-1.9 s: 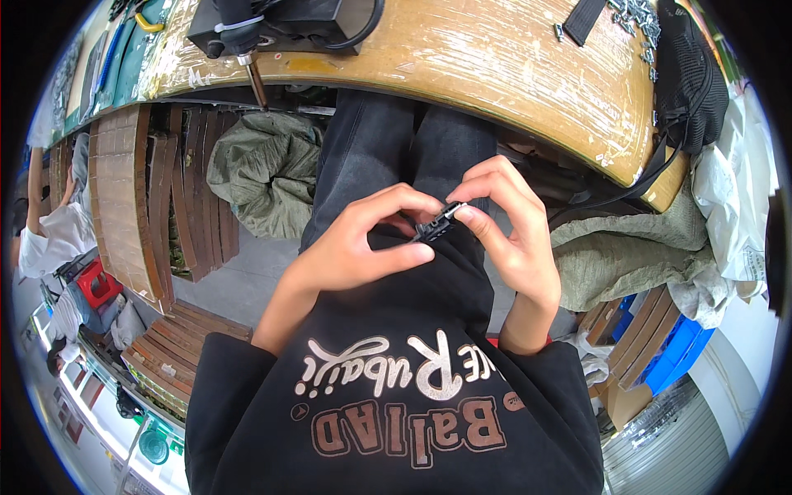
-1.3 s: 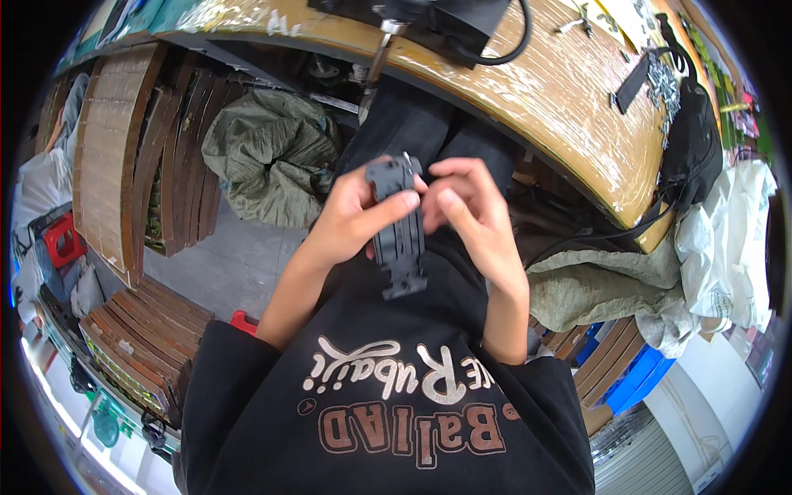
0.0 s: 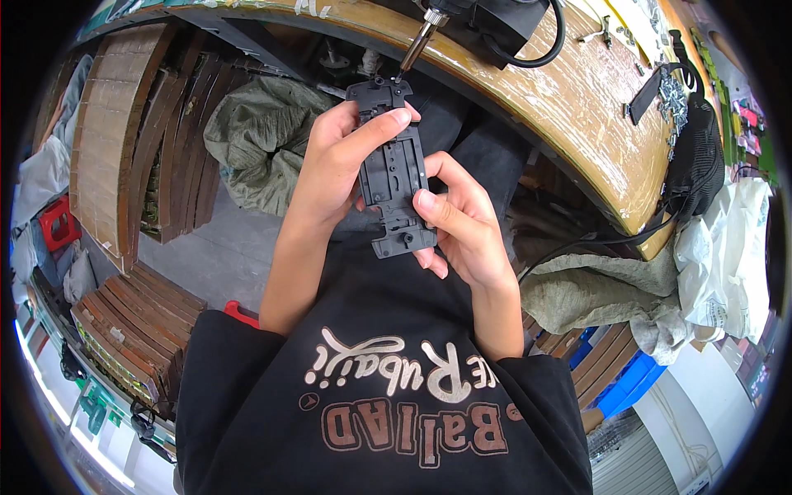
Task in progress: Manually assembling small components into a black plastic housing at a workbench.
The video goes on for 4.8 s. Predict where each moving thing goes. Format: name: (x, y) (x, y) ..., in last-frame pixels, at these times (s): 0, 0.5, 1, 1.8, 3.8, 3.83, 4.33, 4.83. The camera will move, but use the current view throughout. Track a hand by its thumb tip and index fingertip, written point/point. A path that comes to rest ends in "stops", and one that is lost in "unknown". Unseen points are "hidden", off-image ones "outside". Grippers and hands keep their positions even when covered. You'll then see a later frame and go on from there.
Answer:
black plastic housing: (391, 170) (389, 162) (389, 159) (591, 293) hidden hidden hidden hidden
small silver metal pin: hidden hidden hidden hidden hidden hidden (652, 92) (656, 108)
left hand: (396, 112)/(406, 115) (395, 105)/(404, 109) (395, 96)/(405, 98) (421, 189)/(420, 187) outside outside unknown
right hand: (420, 191)/(413, 187) (416, 180)/(410, 181) (415, 179)/(409, 177) (585, 307)/(586, 301) (661, 121)/(662, 125) (660, 121)/(662, 125) (653, 119)/(660, 106) (656, 112)/(658, 114)

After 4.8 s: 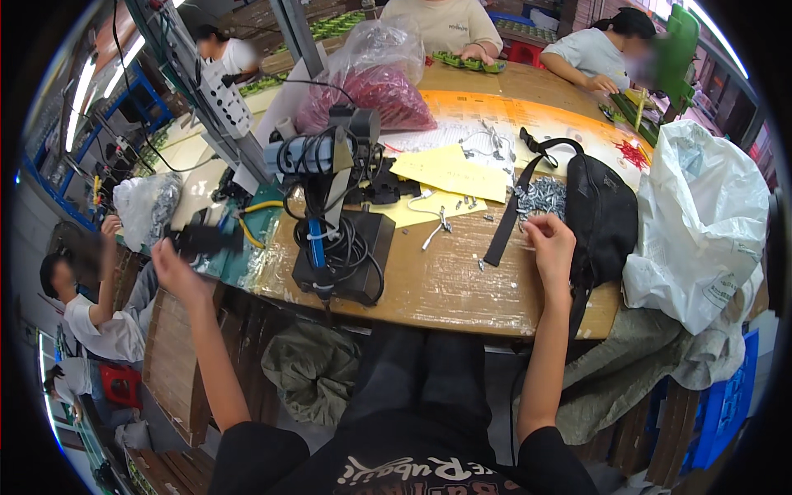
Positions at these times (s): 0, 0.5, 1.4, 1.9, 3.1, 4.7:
black plastic housing: (202, 241) (389, 391) (412, 387) (399, 399) (398, 408) (350, 366)
small silver metal pin: (525, 224) (431, 352) (444, 359) (434, 369) (426, 375) (345, 325)
left hand: (165, 241)/(170, 238) (376, 366)/(381, 367) (415, 356)/(417, 356) (417, 360)/(431, 371) (417, 369)/(434, 382) (341, 339)/(342, 341)
right hand: (527, 226)/(530, 226) (442, 351)/(440, 345) (451, 356)/(448, 344) (434, 372)/(436, 365) (430, 376)/(427, 367) (367, 390)/(373, 373)

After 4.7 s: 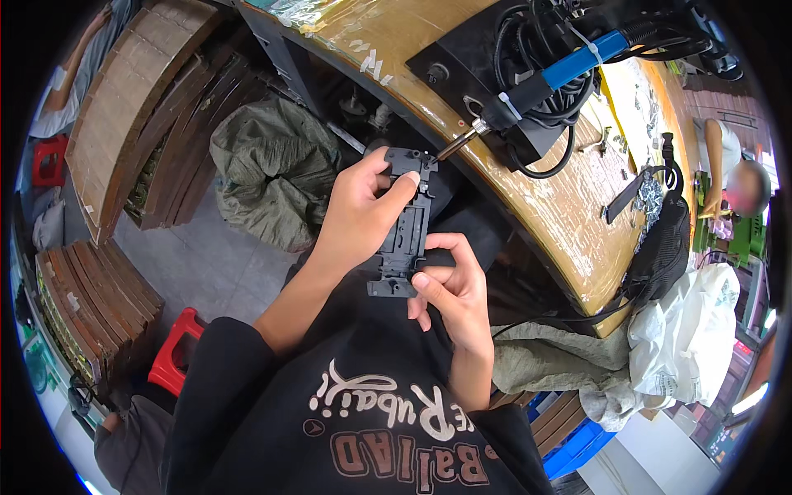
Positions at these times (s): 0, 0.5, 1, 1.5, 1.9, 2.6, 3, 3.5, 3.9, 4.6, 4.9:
black plastic housing: (403, 224) (404, 224) (477, 289) (537, 340) hidden hidden hidden hidden hidden hidden hidden
black plastic housing: hidden hidden hidden hidden hidden hidden hidden hidden hidden (514, 321) (495, 315)
small silver metal pin: hidden hidden hidden hidden hidden hidden hidden hidden (602, 260) (543, 316) (517, 293)
left hand: (414, 179)/(412, 181) (414, 181)/(415, 178) (464, 304)/(473, 285) (487, 333)/(502, 323) (458, 290)/(465, 284) outside outside outside unknown
right hand: (414, 273)/(424, 247) (417, 269)/(422, 243) (463, 318)/(470, 315) (525, 344)/(523, 346) (571, 342)/(577, 340) (625, 220)/(627, 224) (597, 256)/(601, 255) (604, 259)/(611, 251) (600, 266)/(619, 258) (544, 314)/(563, 303) (520, 297)/(537, 287)

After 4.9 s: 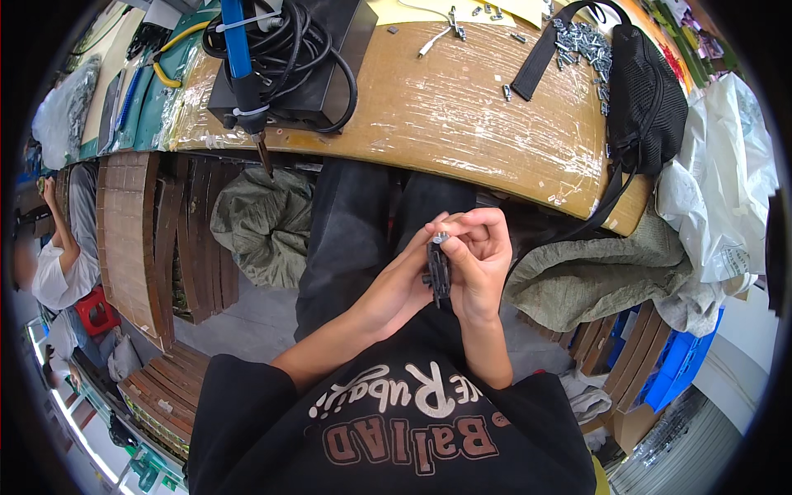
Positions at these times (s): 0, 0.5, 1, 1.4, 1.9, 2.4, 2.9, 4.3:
black plastic housing: (437, 270) (414, 257) (418, 259) (429, 251) (421, 248) (408, 263) (400, 259) (313, 244)
small silver metal pin: (441, 238) (435, 216) (449, 243) (398, 250) (452, 229) (437, 242) (427, 235) (293, 180)
left hand: (427, 239)/(451, 227) (400, 225)/(447, 225) (399, 215)/(447, 240) (411, 242)/(429, 236) (427, 267)/(426, 251) (412, 283)/(400, 278) (401, 277)/(384, 272) (308, 208)/(303, 202)
right hand: (446, 240)/(464, 220) (440, 221)/(463, 207) (448, 247)/(476, 225) (409, 249)/(415, 235) (459, 231)/(487, 205) (447, 240)/(459, 217) (438, 234)/(446, 226) (332, 277)/(335, 257)

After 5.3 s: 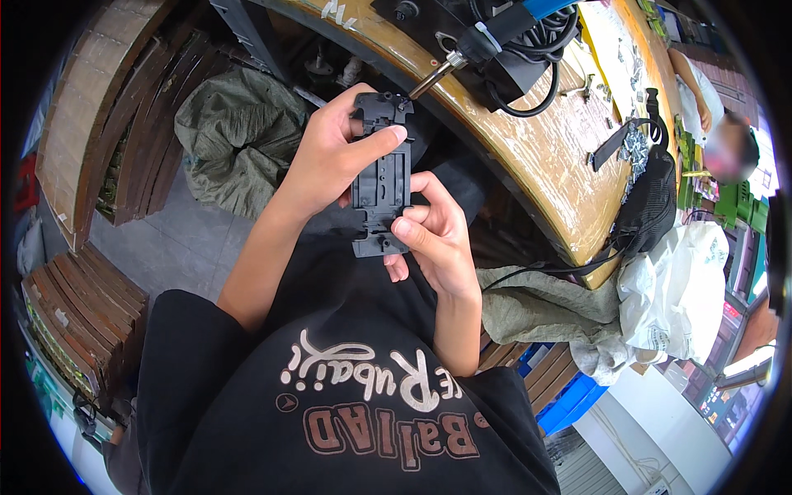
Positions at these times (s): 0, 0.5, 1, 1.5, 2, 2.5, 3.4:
black plastic housing: (382, 176) (379, 175) (558, 310) hidden hidden hidden hidden
left hand: (399, 130)/(389, 119) (395, 128)/(386, 118) (394, 234)/(397, 225) (419, 208)/(417, 202) (415, 216)/(416, 210) (267, 122)/(314, 132) outside
right hand: (396, 218)/(397, 198) (392, 220)/(394, 197) (554, 300)/(558, 291) (487, 293)/(486, 302) (583, 312)/(592, 317) (611, 148)/(621, 147) (600, 199)/(603, 203)

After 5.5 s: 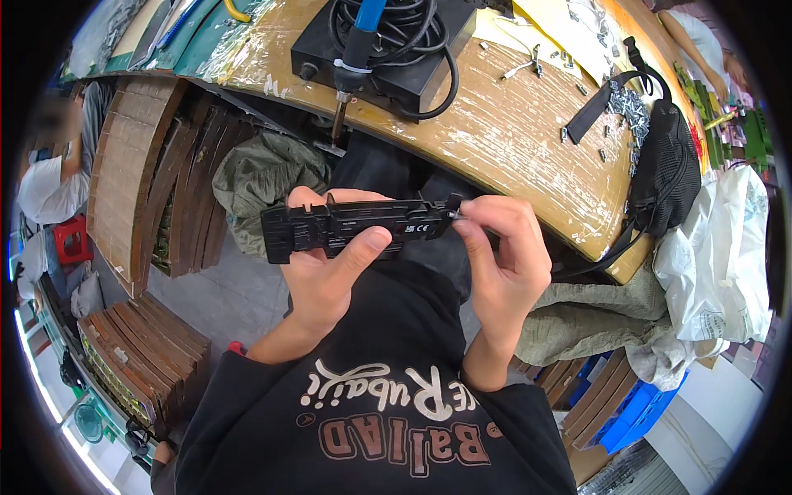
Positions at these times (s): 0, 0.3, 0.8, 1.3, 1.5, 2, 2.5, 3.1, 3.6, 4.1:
black plastic housing: (359, 226) (361, 224) (367, 239) (365, 251) (368, 254) (376, 258) (380, 259) (385, 260) (385, 263) (359, 276)
small silver metal pin: (455, 215) (491, 212) (469, 228) (466, 228) (468, 228) (470, 224) (471, 224) (475, 227) (475, 228) hidden
left hand: (387, 233)/(347, 219) (378, 229)/(337, 217) (384, 255)/(333, 231) (387, 264)/(332, 243) (394, 274)/(337, 249) (400, 280)/(342, 254) (399, 280)/(345, 255) (410, 283)/(355, 255) (409, 288)/(353, 260) (390, 243)/(404, 235)
right hand: (457, 222)/(470, 207) (475, 221)/(488, 202) (468, 235)/(486, 220) (469, 231)/(483, 222) (471, 230)/(483, 220) (474, 225)/(483, 216) (475, 224)/(482, 218) (480, 229)/(495, 220) (471, 236)/(491, 221) (455, 254)/(466, 239)

